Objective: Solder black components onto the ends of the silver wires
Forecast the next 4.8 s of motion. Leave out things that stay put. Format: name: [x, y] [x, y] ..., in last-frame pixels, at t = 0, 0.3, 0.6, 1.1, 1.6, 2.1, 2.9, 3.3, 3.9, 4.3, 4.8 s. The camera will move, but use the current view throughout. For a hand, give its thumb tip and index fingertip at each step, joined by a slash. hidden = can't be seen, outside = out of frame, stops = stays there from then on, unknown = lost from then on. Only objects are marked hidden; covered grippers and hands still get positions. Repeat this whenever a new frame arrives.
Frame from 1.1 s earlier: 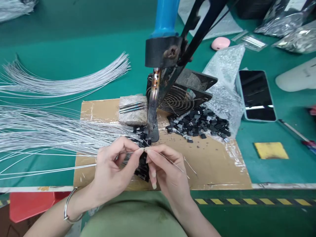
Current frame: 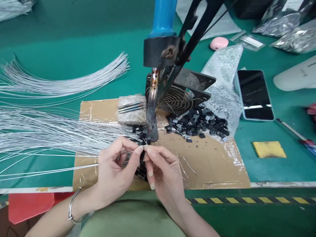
pair of silver wires: [129, 151] [126, 149] [125, 148] [125, 149] [126, 149] [132, 153] [131, 147] [130, 143] [129, 138] stops
small black component: [189, 140] [188, 139] [188, 138] [195, 140] [166, 143] [150, 150] [148, 144] [146, 139] [147, 134] stops
thin solder wire: [173, 168] [200, 170] [222, 172] [228, 170] [198, 167] [186, 169] [175, 155] [171, 150] [182, 167] stops
left hand: [140, 147]/[139, 155] [138, 147]/[138, 149] [138, 146]/[138, 147] [138, 146]/[138, 150] [138, 146]/[138, 151] [145, 150]/[146, 156] [146, 145]/[146, 149] [143, 141]/[142, 146] [143, 134]/[142, 138] stops
right hand: [149, 148]/[143, 156] [187, 145]/[182, 141] [189, 140]/[192, 140] [190, 142]/[198, 141] [164, 147]/[166, 142] [153, 146]/[155, 151] [178, 146]/[161, 132] [177, 148]/[177, 165] [161, 147]/[165, 157] [163, 146]/[166, 157] [163, 144]/[167, 158]

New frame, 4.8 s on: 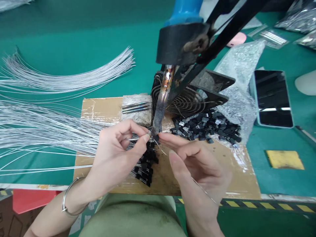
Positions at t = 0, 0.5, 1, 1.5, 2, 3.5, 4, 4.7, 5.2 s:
right hand: [170, 150]/[173, 165] [168, 151]/[172, 166] [168, 151]/[173, 166] [166, 152]/[170, 165] [166, 152]/[171, 165] [164, 153]/[169, 165] [164, 151]/[169, 164] [163, 150]/[168, 163] [163, 150]/[168, 160]

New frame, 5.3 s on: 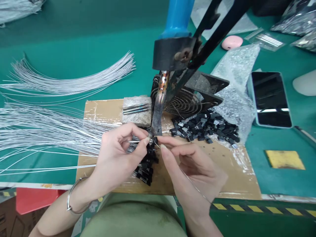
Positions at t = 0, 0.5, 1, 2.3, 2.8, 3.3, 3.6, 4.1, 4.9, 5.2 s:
pair of silver wires: hidden hidden hidden hidden hidden [42, 65] [76, 135] [93, 66] [84, 85] [61, 169]
thin solder wire: [187, 177] [186, 177] [185, 173] hidden [245, 175] [265, 187] [236, 168] [253, 207] [242, 188] [252, 201]
left hand: [150, 139]/[149, 143] [149, 140]/[148, 144] [147, 138]/[145, 142] [100, 93]/[100, 92] [106, 87]/[112, 85] [55, 77]/[61, 88] [96, 135]/[95, 143] [95, 67]/[98, 72] [87, 84]/[94, 88] [79, 170]/[74, 176]

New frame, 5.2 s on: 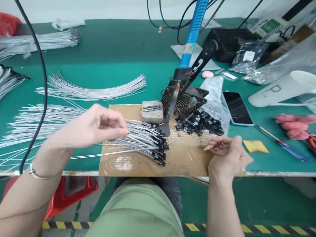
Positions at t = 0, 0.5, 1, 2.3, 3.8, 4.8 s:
pair of silver wires: [116, 132] [146, 168] [141, 163] [152, 135] stops
thin solder wire: [239, 165] [191, 187] [183, 181] [192, 146] [191, 140] [191, 142]
left hand: [129, 132]/[122, 139] [147, 168]/[140, 175] [143, 165]/[138, 170] [163, 134]/[161, 140] stops
right hand: [239, 136]/[214, 142] [168, 176]/[168, 180] [158, 166]/[161, 175] [173, 135]/[166, 134] [170, 133]/[167, 138] [170, 132]/[166, 137]

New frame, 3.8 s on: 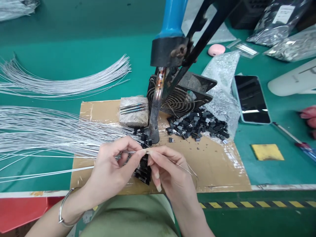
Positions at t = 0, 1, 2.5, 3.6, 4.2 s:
right hand: [151, 152]/[148, 158] [152, 149]/[147, 156] [149, 151]/[146, 152] [152, 153]/[150, 157] [153, 152]/[148, 157]

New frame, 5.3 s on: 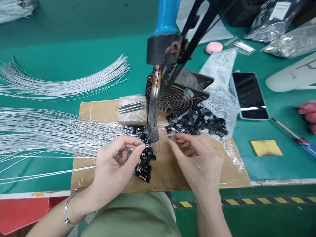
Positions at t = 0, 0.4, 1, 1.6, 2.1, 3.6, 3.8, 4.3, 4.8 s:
pair of silver wires: [129, 149] [129, 150] [127, 148] [130, 151] [130, 149] [131, 135] stops
small black component: [170, 138] [173, 139] [168, 143] [149, 149] [149, 148] [150, 133] stops
thin solder wire: [205, 174] [212, 171] [205, 160] [185, 165] [185, 164] [187, 167] stops
left hand: [139, 147]/[142, 149] [139, 149]/[142, 151] [138, 147]/[141, 151] [143, 150]/[145, 156] [145, 147]/[145, 154] [145, 133]/[144, 138] stops
right hand: [171, 139]/[173, 137] [174, 141]/[175, 144] [169, 143]/[169, 144] [153, 145]/[152, 146] [152, 145]/[151, 146] [166, 145]/[169, 158] stops

